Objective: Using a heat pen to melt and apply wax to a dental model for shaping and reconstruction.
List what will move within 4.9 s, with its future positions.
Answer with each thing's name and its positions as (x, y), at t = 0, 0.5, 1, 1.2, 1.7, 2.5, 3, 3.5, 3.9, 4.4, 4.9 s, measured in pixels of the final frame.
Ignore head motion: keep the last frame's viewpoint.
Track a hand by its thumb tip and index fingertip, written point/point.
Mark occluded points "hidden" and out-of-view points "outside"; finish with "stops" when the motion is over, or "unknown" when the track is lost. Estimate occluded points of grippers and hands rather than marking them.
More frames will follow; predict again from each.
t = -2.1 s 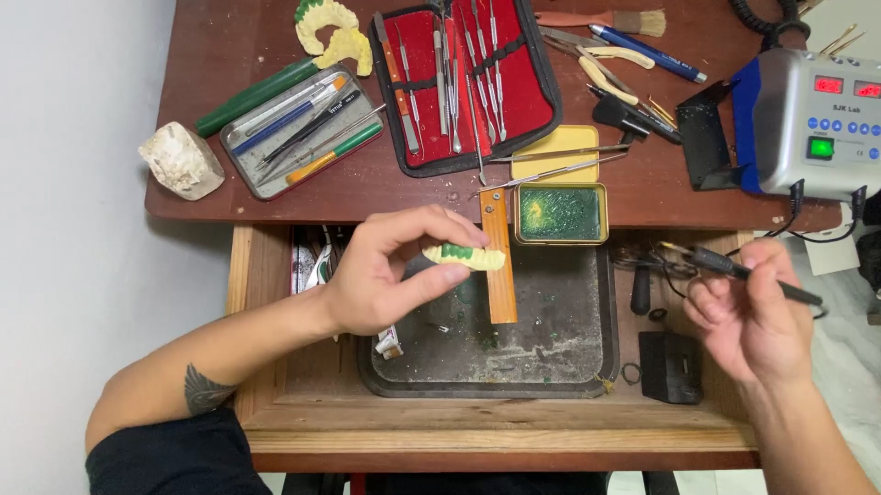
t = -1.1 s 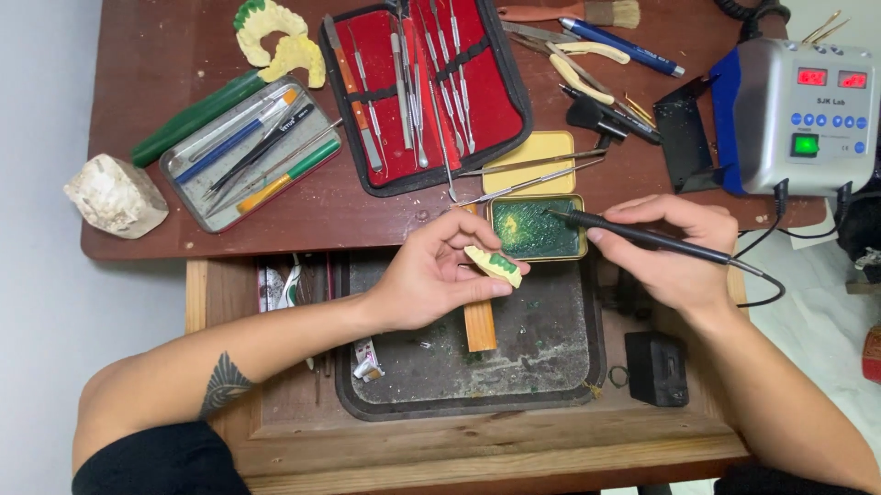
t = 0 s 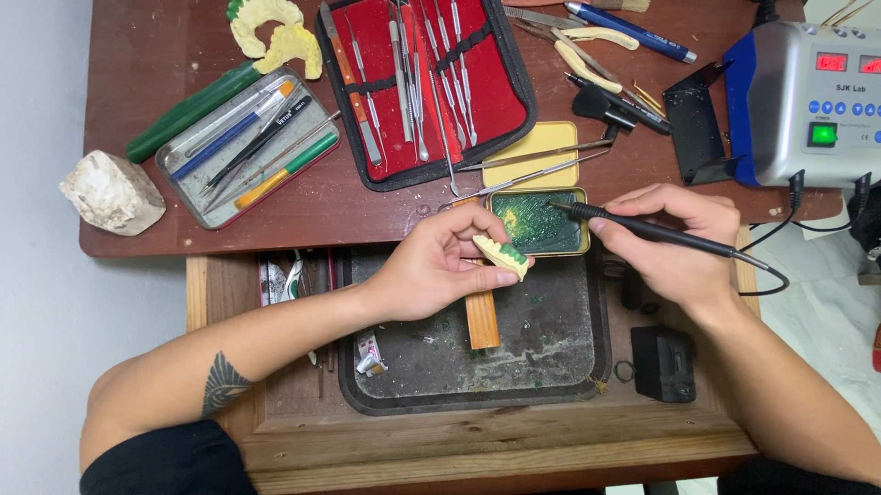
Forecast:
black corded heat pen: (652, 231) (652, 231) (655, 233) (654, 232) (654, 231) (653, 231) (654, 231) (654, 231) (654, 231) (652, 254) (625, 261)
left hand: (511, 281)/(505, 248) (510, 283)/(504, 250) (510, 282)/(504, 250) (509, 284)/(504, 248) (510, 282)/(504, 250) (510, 283)/(506, 249) (511, 282)/(505, 249) (509, 283)/(503, 251) (510, 282)/(504, 250) (491, 281)/(484, 247) (493, 281)/(475, 251)
right hand: (595, 216)/(614, 215) (594, 216)/(611, 216) (596, 218)/(612, 216) (593, 217)/(608, 213) (595, 218)/(608, 215) (595, 216)/(609, 213) (595, 217)/(610, 212) (596, 217)/(611, 213) (594, 215)/(609, 211) (606, 261)/(624, 240) (578, 281)/(594, 254)

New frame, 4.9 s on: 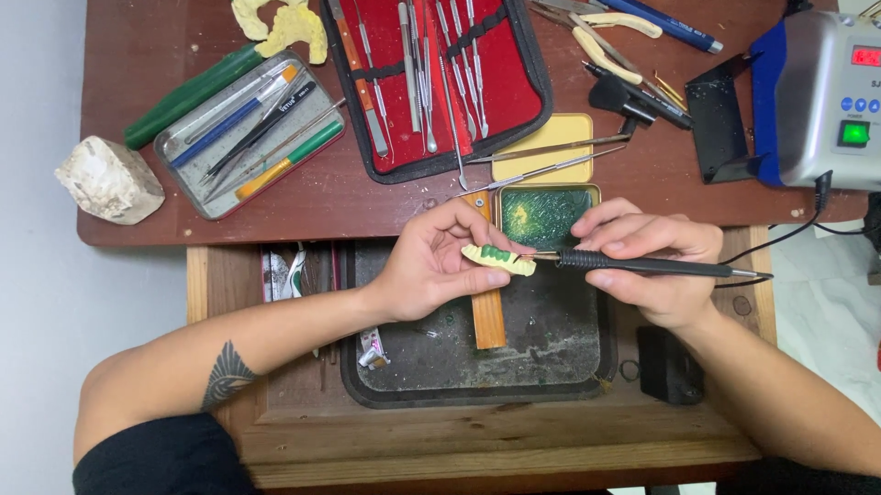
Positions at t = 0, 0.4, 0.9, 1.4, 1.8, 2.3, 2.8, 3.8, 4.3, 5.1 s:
black corded heat pen: (641, 264) (640, 265) (639, 265) (639, 264) (639, 263) (639, 263) (640, 263) (643, 261) (661, 243) (657, 232)
right hand: (590, 282)/(608, 255) (587, 284)/(605, 255) (586, 283)/(605, 256) (584, 283)/(604, 256) (586, 279)/(606, 255) (584, 280)/(605, 255) (587, 281)/(606, 255) (590, 278)/(609, 254) (607, 249)/(628, 226) (596, 221)/(615, 212)

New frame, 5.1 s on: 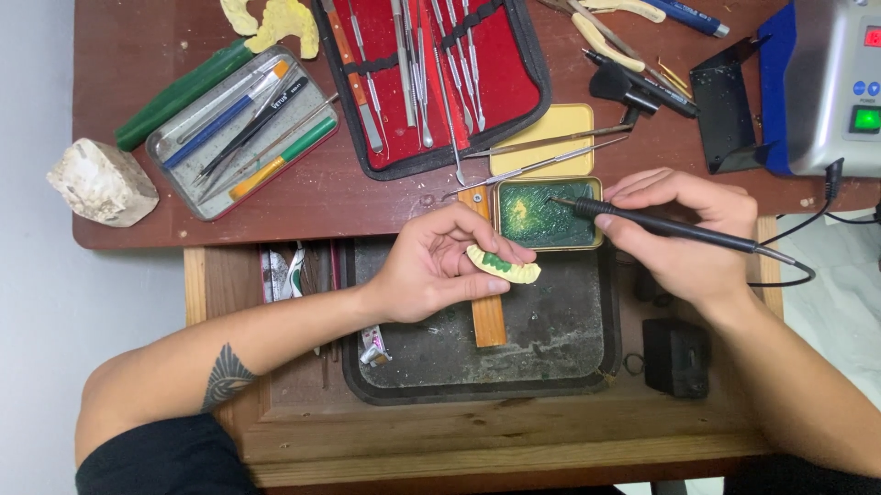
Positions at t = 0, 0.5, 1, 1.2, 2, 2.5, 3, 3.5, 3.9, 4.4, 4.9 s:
yellow dental model with green wax: (502, 267) (505, 270) (513, 271) (524, 276) (485, 240) (497, 257) (504, 262) stops
black corded heat pen: (661, 226) (659, 225) (660, 223) (661, 223) (662, 224) (662, 224) (661, 246) (637, 255) stops
left hand: (500, 288)/(493, 252) (503, 292)/(494, 258) (515, 293)/(503, 259) (513, 294)/(489, 287) (475, 248)/(481, 207) (494, 270)/(503, 231) (500, 280)/(497, 241) stops
right hand: (598, 215)/(617, 206) (595, 215)/(614, 206) (596, 214)/(613, 207) (598, 215)/(615, 207) (599, 214)/(616, 209) (598, 212)/(616, 207) (602, 251)/(624, 230) (581, 271)/(606, 244) stops

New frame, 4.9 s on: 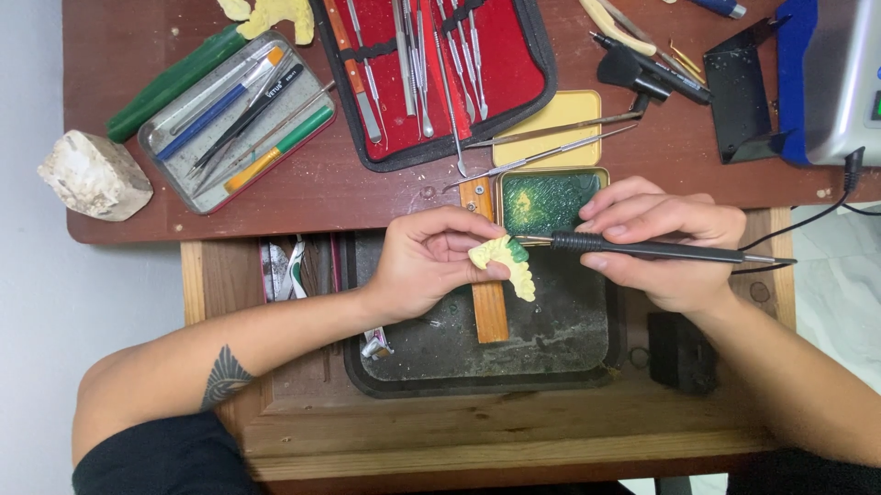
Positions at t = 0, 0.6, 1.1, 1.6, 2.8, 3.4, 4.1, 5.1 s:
yellow dental model with green wax: (505, 258) (504, 259) (506, 259) (506, 260) (505, 259) (504, 258) (501, 257) (477, 263)
black corded heat pen: (643, 249) (643, 249) (642, 251) (644, 252) (643, 249) (645, 246) (660, 230) (661, 222)
left hand: (502, 280)/(500, 234) (501, 281)/(499, 235) (502, 282)/(500, 236) (504, 281)/(501, 238) (503, 280)/(498, 239) (503, 280)/(498, 239) (498, 277)/(495, 241) (484, 266)/(485, 246)
right hand: (584, 267)/(611, 240) (587, 266)/(613, 239) (583, 269)/(611, 242) (584, 269)/(611, 242) (587, 265)/(613, 239) (589, 258)/(614, 235) (603, 239)/(624, 215) (597, 208)/(621, 205)

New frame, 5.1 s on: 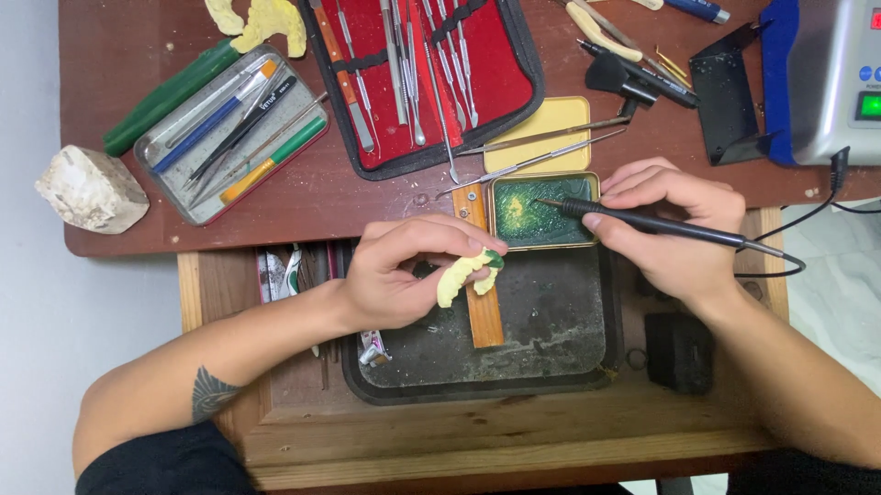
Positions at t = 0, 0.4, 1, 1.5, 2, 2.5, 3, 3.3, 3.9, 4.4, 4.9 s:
yellow dental model with green wax: (468, 268) (468, 233) (462, 237) (465, 235) (473, 226) (483, 257) (484, 255) (481, 259) (495, 267) stops
black corded heat pen: (650, 224) (650, 223) (649, 222) (650, 221) (650, 222) (651, 222) (677, 232) (636, 257) (645, 260) (637, 261) (635, 260)
left hand: (475, 270)/(475, 251) (470, 243)/(477, 205) (470, 251)/(481, 219) (467, 246)/(483, 214) (471, 237)/(476, 196) (480, 290)/(495, 212) (471, 275)/(495, 218) (464, 271)/(500, 226) (473, 273)/(495, 263) (472, 277)/(493, 269) (472, 279)/(493, 271)
right hand: (587, 211)/(610, 208) (587, 210)/(610, 207) (587, 210)/(608, 208) (587, 210)/(610, 207) (587, 210)/(610, 207) (587, 212)/(610, 208) (616, 234)/(638, 219) (580, 283)/(598, 248) (589, 288)/(605, 257) (579, 291)/(596, 260) (575, 290)/(593, 259)

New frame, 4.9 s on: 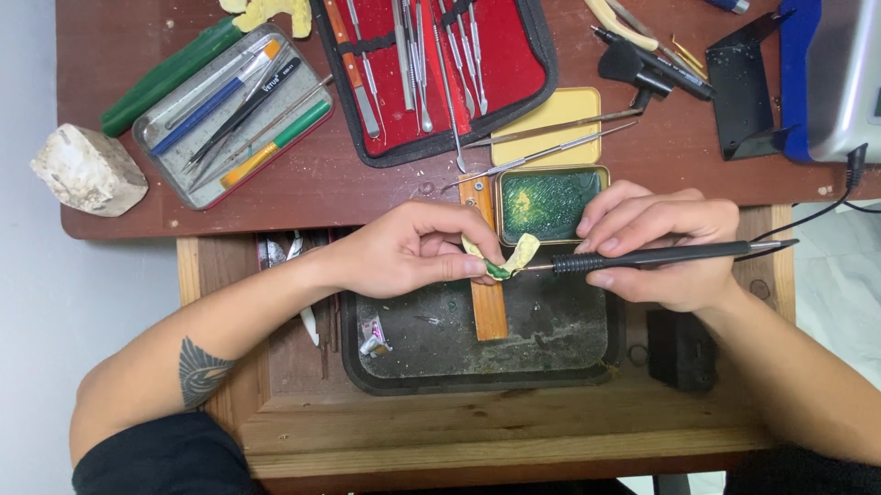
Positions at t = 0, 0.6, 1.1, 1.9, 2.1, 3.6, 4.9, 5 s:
yellow dental model with green wax: (504, 265) (504, 267) (504, 267) (504, 268) (503, 268) (478, 228) stops
black corded heat pen: (648, 256) (648, 255) (648, 255) (648, 255) (648, 253) (665, 224) (658, 216) (657, 216)
left hand: (481, 271)/(502, 263) (480, 273)/(502, 265) (480, 273)/(501, 265) (481, 273)/(502, 266) (480, 273)/(501, 265) (471, 258)/(476, 219) (481, 259)/(502, 188) (481, 259)/(499, 187)
right hand: (585, 285)/(605, 254) (586, 283)/(604, 252) (586, 284)/(604, 253) (585, 282)/(603, 251) (586, 279)/(605, 250) (601, 210)/(625, 204) (596, 198)/(622, 197) (596, 196)/(621, 196)

